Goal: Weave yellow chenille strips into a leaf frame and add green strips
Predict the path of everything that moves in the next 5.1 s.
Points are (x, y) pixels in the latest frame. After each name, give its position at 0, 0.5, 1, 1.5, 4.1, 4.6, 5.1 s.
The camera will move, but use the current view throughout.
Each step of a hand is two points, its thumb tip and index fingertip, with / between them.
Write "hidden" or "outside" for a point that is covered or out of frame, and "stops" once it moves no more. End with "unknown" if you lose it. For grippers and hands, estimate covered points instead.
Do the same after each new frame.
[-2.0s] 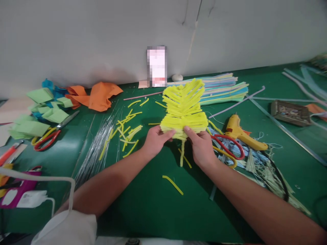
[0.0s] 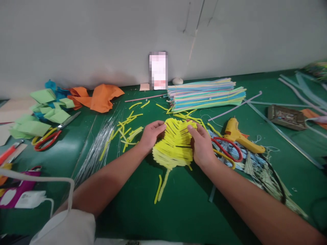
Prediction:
yellow chenille leaf: (175, 144) (173, 146) (167, 135) (173, 134) (175, 140) stops
left hand: (168, 125)/(166, 127) (167, 123)/(163, 127) (155, 116)/(153, 120) (172, 129)/(170, 123) unknown
right hand: (188, 125)/(187, 123) (186, 127)/(184, 127) (181, 132)/(181, 134) (187, 128)/(186, 131) (185, 129)/(187, 128) stops

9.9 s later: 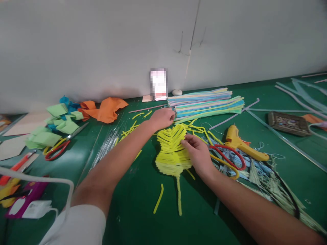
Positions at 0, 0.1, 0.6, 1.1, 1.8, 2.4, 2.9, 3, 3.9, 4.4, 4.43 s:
long pale green chenille strip: hidden hidden hidden hidden (158, 108) (165, 131) (165, 142) (163, 140) (158, 133) (168, 134) (172, 134)
left hand: (171, 120)/(173, 122) (172, 120)/(174, 121) (171, 121)/(171, 121) (170, 115)/(170, 118) (131, 99)/(131, 101) (131, 115)/(126, 112) (164, 142)/(174, 137) (161, 138)/(169, 128) (170, 132)/(169, 130) (169, 131)/(164, 133) (170, 132)/(165, 135)
right hand: (181, 140)/(181, 139) (181, 140)/(182, 139) (180, 140)/(182, 139) (181, 140)/(182, 139) (181, 140)/(183, 139) (184, 140)/(188, 139) (185, 140)/(188, 139) (185, 141)/(188, 139) (187, 137)/(189, 134) (184, 138)/(187, 136) (184, 139)/(187, 135)

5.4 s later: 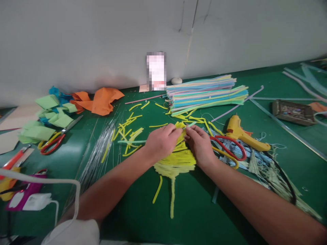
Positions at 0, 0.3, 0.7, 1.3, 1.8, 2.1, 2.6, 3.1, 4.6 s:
yellow chenille leaf: (174, 153) (175, 154) (179, 143) (174, 145) stops
long pale green chenille strip: (146, 142) (143, 145) (166, 128) (162, 128) (162, 129) (162, 130) (162, 128) (109, 107) (102, 90)
left hand: (177, 135)/(180, 131) (176, 135)/(180, 129) (163, 138)/(153, 148) (171, 132)/(170, 128) (170, 130)/(170, 127) (170, 130)/(170, 127) (165, 123)/(161, 132) (130, 105)/(135, 102) (128, 95)/(132, 89)
right hand: (185, 127)/(187, 132) (188, 126)/(189, 130) (199, 126)/(201, 128) (194, 129)/(197, 128) (182, 128)/(184, 130) (180, 129)/(181, 130) (184, 128)/(184, 129) (185, 131)/(185, 127) (182, 132)/(182, 128)

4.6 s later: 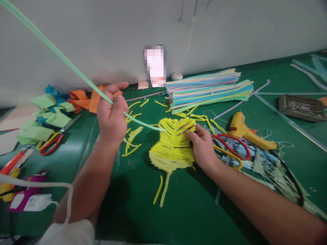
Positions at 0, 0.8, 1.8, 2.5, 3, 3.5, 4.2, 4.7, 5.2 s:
long pale green chenille strip: (95, 88) (115, 101) (150, 126) (150, 128) (152, 129) (151, 128) (143, 128) (156, 130) (158, 130)
left hand: (123, 93)/(128, 87) (154, 115)/(154, 109) (173, 132)/(173, 129) (175, 132)/(177, 128) (176, 134)/(176, 127) (174, 130)/(174, 126) (174, 130)/(174, 126) (173, 130)/(169, 125) (174, 132)/(172, 126)
right hand: (183, 132)/(183, 127) (186, 130)/(184, 127) (185, 130)/(185, 127) (183, 131)/(184, 128) (184, 132)/(184, 128) (185, 130)/(190, 127) (182, 132)/(180, 133) (206, 119)/(206, 123) (193, 123)/(195, 125)

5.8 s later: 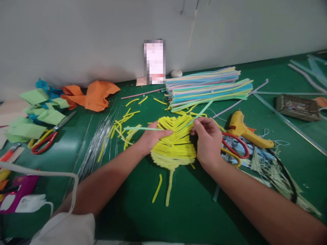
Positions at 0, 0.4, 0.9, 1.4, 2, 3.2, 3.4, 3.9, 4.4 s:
left hand: (174, 132)/(172, 125) (175, 132)/(172, 124) (174, 132)/(172, 124) (172, 127)/(171, 122) (167, 124)/(167, 122) (167, 120)/(167, 118) (164, 118)/(162, 118) (162, 118)/(157, 120) (161, 118)/(158, 114)
right hand: (196, 120)/(197, 122) (194, 121)/(195, 123) (195, 120)/(197, 123) (185, 125)/(187, 129) (191, 122)/(194, 130) (179, 129)/(182, 124) stops

